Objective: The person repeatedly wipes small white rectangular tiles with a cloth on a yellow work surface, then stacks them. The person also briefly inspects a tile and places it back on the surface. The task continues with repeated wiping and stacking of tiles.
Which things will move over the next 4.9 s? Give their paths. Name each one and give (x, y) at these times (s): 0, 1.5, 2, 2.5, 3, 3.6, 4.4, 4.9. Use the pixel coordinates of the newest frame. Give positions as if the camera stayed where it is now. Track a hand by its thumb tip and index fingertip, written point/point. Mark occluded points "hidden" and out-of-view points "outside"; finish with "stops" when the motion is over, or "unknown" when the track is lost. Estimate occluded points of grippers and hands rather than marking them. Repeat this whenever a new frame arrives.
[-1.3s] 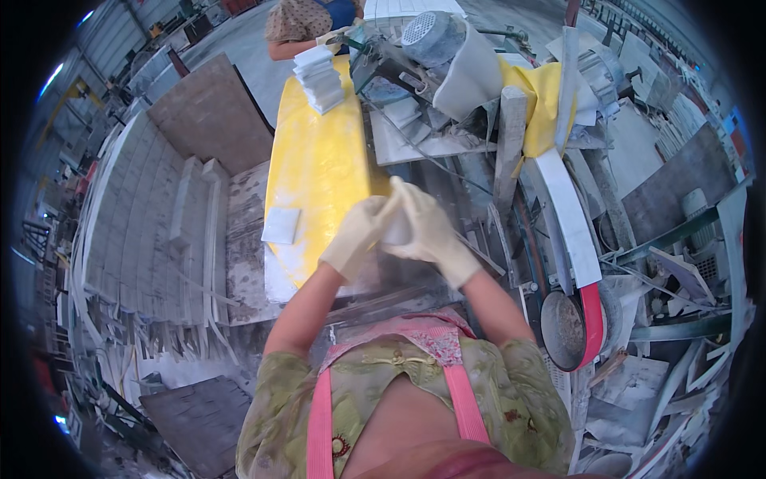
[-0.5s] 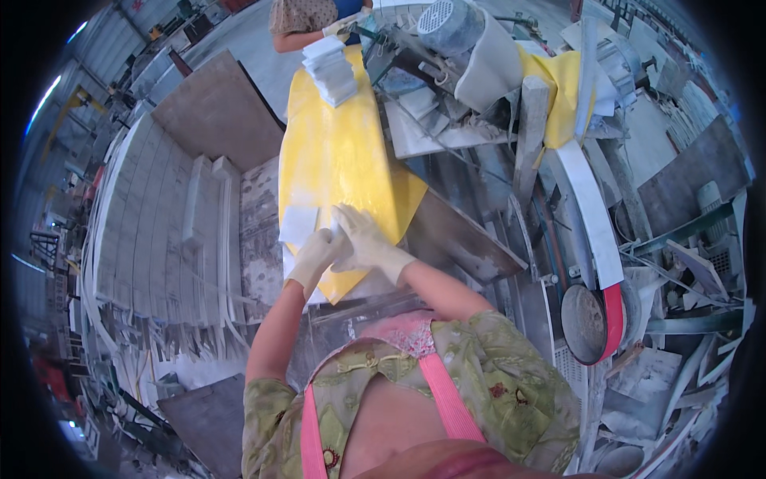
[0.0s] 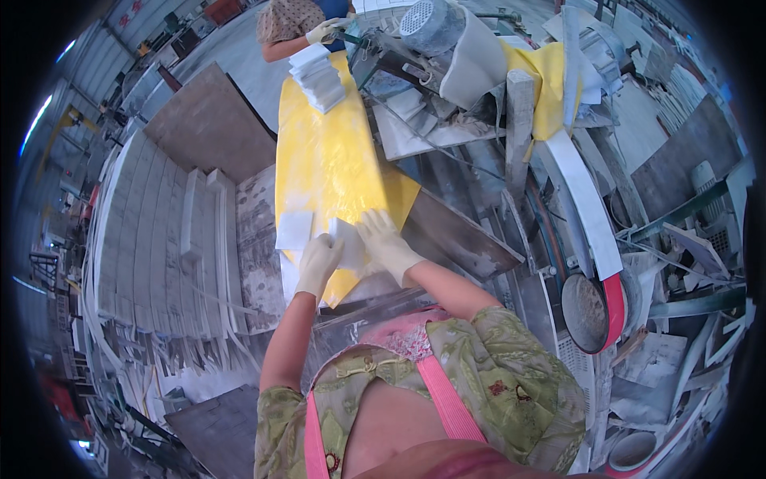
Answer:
white marble tile stack: (345, 243) (345, 241) (338, 243) (330, 237) (323, 235) (309, 242) (318, 283) (322, 266)
white square tile: hidden hidden hidden hidden (332, 232) (329, 168) (350, 149) (351, 148)
left hand: (342, 240)/(331, 250) (343, 240)/(332, 247) (320, 233)/(332, 243) (309, 231)/(328, 233) (324, 240)/(332, 226) (290, 237)/(307, 225) (291, 292)/(302, 284) (313, 279)/(319, 274)
right hand: (360, 274)/(358, 221) (358, 271)/(352, 215) (348, 270)/(344, 213) (335, 263)/(337, 210) (329, 238)/(326, 214) (329, 185)/(323, 164) (343, 163)/(359, 140) (345, 165)/(360, 145)

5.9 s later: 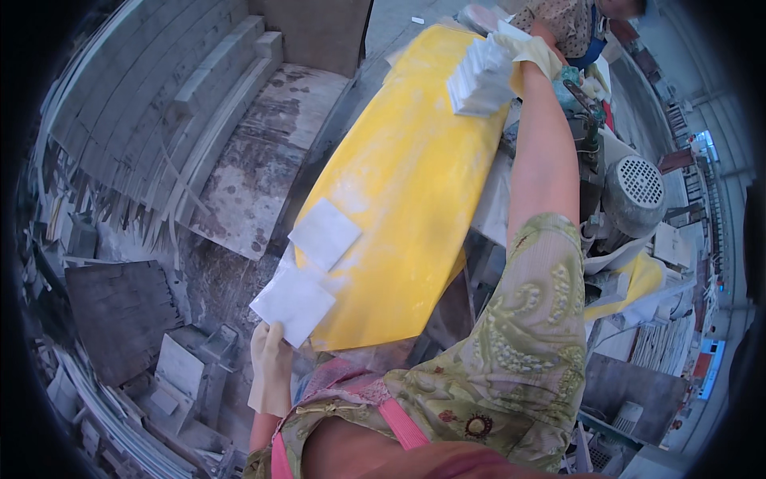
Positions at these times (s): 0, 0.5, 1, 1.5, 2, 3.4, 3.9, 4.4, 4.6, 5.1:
white marble tile stack: (293, 304) (290, 301) (292, 296) (301, 294) (340, 250) (377, 222) (346, 268) (362, 293) (369, 282) (348, 272)
small bunch of white tiles: hidden hidden hidden hidden hidden (498, 455) (506, 446) (479, 375) (390, 321) hidden
left hand: (274, 321)/(289, 312) (272, 319)/(287, 310) (276, 314)/(289, 305) (284, 313)/(292, 298) (313, 270)/(332, 256) (359, 221)/(361, 222) (330, 267)/(327, 260) (367, 290)/(355, 282) (363, 280)/(351, 276) (365, 253)/(353, 239)
right hand: (497, 33)/(533, 26) (502, 41)/(535, 30) (507, 53)/(520, 14) (515, 54)/(505, 13) (392, 218)/(375, 226) (484, 454)/(516, 455) (495, 440)/(524, 433) (490, 376)/(479, 353) (401, 306)/(381, 296) (372, 241)/(366, 238)

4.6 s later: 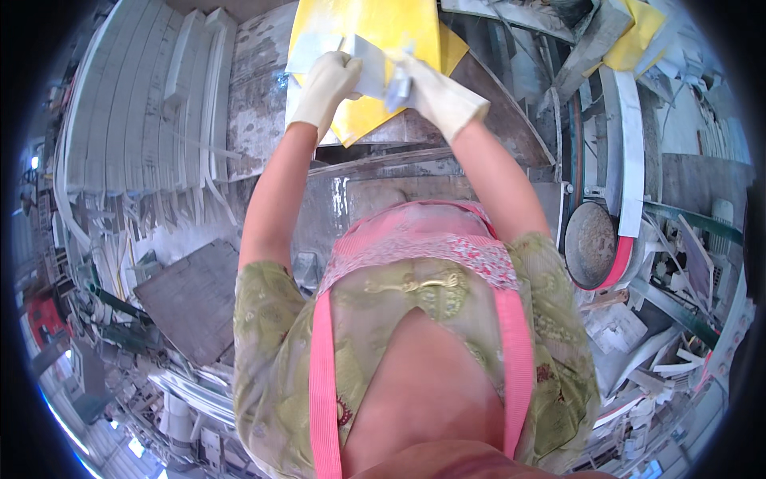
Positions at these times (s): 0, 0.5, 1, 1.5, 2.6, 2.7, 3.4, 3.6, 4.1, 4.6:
white marble tile stack: (369, 67) (351, 76) (323, 73) (323, 75) (370, 77) (368, 75) (334, 79) (326, 79) (326, 81) (350, 75)
small bunch of white tiles: (630, 222) (630, 222) (623, 227) (630, 204) (392, 58) (387, 65) hidden hidden hidden hidden
small bunch of white tiles: hidden hidden hidden hidden (636, 163) (636, 163) (632, 175) (632, 164) (633, 145) (645, 146)
left hand: (358, 62)/(353, 74) (354, 50)/(344, 55) (329, 56)/(320, 49) (331, 58)/(318, 52) (365, 54)/(356, 64) (365, 51)/(359, 58) (336, 53)/(313, 55) (328, 53)/(307, 58) (328, 54)/(308, 61) (357, 64)/(332, 69)
right hand: (395, 53)/(382, 68) (346, 28)/(349, 41) (612, 238)/(636, 222) (624, 224)/(639, 206) (384, 54)/(379, 65) (367, 60)/(368, 66) (618, 196)/(633, 170) (613, 178)/(630, 157) (614, 155)/(628, 132) (625, 128)/(634, 125)

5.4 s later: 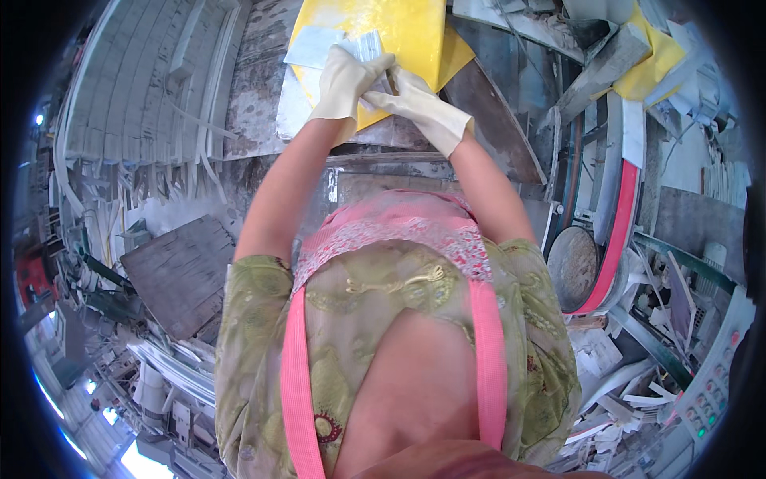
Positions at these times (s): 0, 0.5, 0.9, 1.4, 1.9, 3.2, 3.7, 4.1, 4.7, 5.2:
white marble tile stack: (364, 60) (343, 71) (326, 78) (346, 70) (352, 69) (367, 71) (377, 64) (371, 71) (359, 76) (365, 76)
small bunch of white tiles: (633, 126) (639, 136) (638, 116) (635, 178) (631, 191) (474, 78) (381, 66) hidden hidden hidden
left hand: (383, 63)/(344, 56) (357, 55)/(319, 50) (329, 58)/(292, 56) (352, 51)/(319, 44) (359, 50)/(333, 43) (381, 51)/(356, 52) (374, 51)/(351, 59) (353, 88)/(355, 51) (344, 87)/(343, 60) (351, 33)/(353, 39)
right hand: (365, 93)/(388, 64) (622, 134)/(627, 139) (611, 96)/(630, 104) (612, 170)/(627, 162) (610, 216)/(625, 197) (474, 64)/(467, 64) (367, 81)/(383, 53) (396, 108)/(391, 43) (387, 120)/(367, 46) (389, 116)/(376, 41)

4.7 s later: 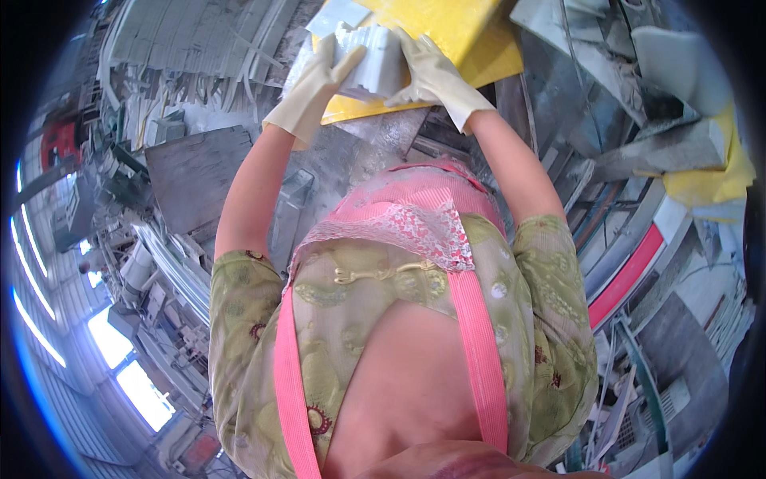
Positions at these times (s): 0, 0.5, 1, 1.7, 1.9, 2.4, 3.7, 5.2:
white marble tile stack: (371, 61) (373, 65) (361, 63) (373, 64) (374, 66) (386, 63) (212, 158) (224, 40)
left hand: (347, 72)/(356, 43) (354, 22)/(366, 25) (346, 20)/(362, 19) (353, 33)/(369, 21) (366, 28)/(355, 9) (411, 63)/(344, 35) (213, 158)/(206, 157) (224, 46)/(219, 35)
right hand: (390, 111)/(395, 30) (394, 108)/(407, 27) (359, 104)/(363, 24) (372, 91)/(372, 29) (377, 92)/(375, 29) (459, 66)/(457, 52) (254, 68)/(259, 62) (351, 70)/(354, 76)

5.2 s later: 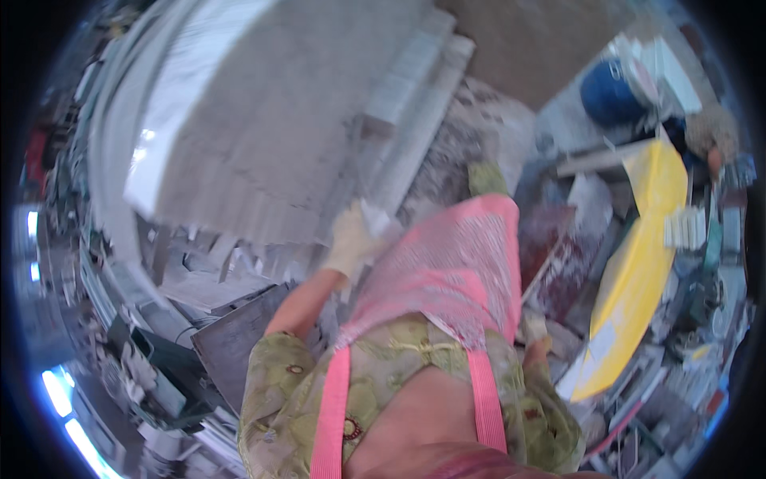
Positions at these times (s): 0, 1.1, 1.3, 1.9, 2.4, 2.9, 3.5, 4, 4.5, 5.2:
white marble tile stack: (378, 224) (461, 72) (457, 76) (457, 68) (460, 65) (452, 75) (450, 75) (448, 68) stops
left hand: (386, 241)/(357, 202) (461, 71)/(462, 66) (455, 74)/(459, 69) (450, 68)/(458, 58) (456, 61)/(461, 48) (425, 54)/(425, 42) stops
right hand: (526, 313)/(523, 315) (463, 116)/(465, 119) (466, 114)/(468, 113) (468, 112)/(466, 107) (461, 103)/(454, 103) (468, 73)/(472, 76) (462, 63)/(464, 73) (443, 68)/(453, 52) (468, 88)/(471, 75) (471, 81)/(476, 75)

